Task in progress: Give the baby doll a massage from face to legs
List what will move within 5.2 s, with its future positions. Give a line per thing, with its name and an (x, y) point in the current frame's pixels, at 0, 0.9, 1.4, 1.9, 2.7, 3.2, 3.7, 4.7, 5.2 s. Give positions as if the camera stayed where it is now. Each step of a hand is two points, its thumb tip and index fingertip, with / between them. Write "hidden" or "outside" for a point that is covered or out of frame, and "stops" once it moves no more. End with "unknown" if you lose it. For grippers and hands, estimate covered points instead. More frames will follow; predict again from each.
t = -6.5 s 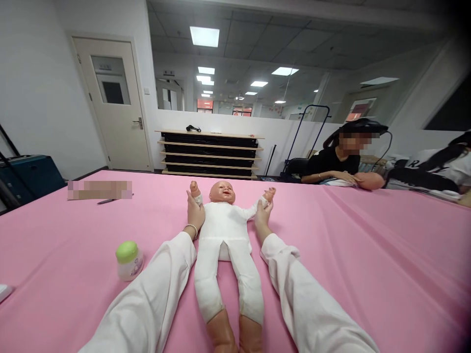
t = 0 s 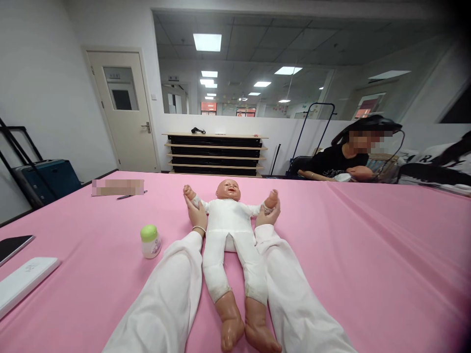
left hand: (199, 202)/(184, 194) (208, 209)/(212, 194) (195, 206)/(176, 203) (207, 207)/(203, 191) (209, 208)/(206, 192) unknown
right hand: (258, 204)/(264, 195) (252, 211)/(253, 197) unknown

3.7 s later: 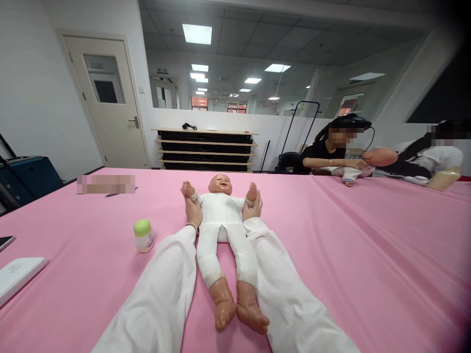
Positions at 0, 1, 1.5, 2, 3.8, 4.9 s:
right hand: (247, 203)/(257, 190) (226, 192)/(230, 185) unknown

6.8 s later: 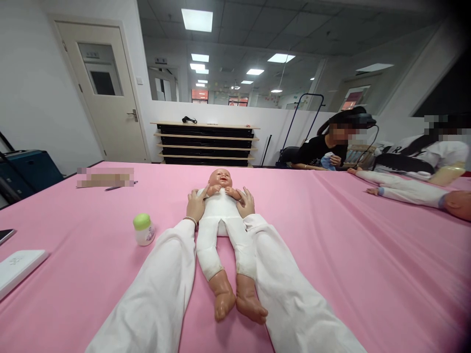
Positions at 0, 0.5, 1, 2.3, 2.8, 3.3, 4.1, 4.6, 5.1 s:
left hand: (202, 199)/(207, 187) (185, 193)/(172, 191) (197, 194)/(191, 181) (186, 196)/(170, 192) unknown
right hand: (240, 202)/(237, 190) (230, 185)/(232, 179) (243, 199)/(246, 188) (214, 178)/(217, 174) unknown

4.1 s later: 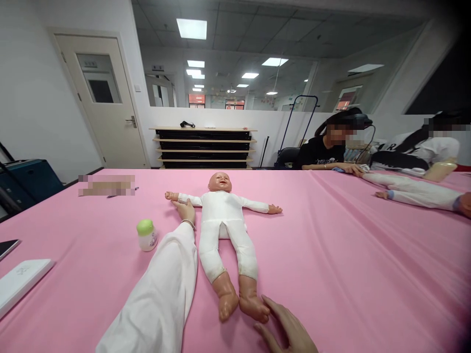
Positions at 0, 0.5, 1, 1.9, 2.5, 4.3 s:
left hand: (188, 197)/(177, 195) (186, 197)/(176, 196) (195, 196)/(184, 185) (194, 196)/(187, 184) (189, 195)/(179, 191) (190, 196)/(175, 187)
right hand: (258, 322)/(262, 298) (257, 315)/(258, 300) (260, 244)/(258, 229) (256, 224)/(259, 213) (261, 312)/(261, 293) (263, 267)/(261, 255)

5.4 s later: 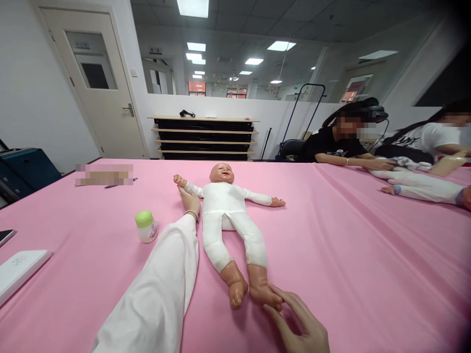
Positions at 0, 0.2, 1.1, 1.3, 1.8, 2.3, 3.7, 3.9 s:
right hand: (268, 299)/(269, 287) (266, 305)/(266, 292) (253, 309)/(256, 287) (255, 308)/(254, 293) (262, 270)/(260, 259) (237, 209)/(236, 204) (267, 311)/(266, 298) (259, 319)/(259, 304)

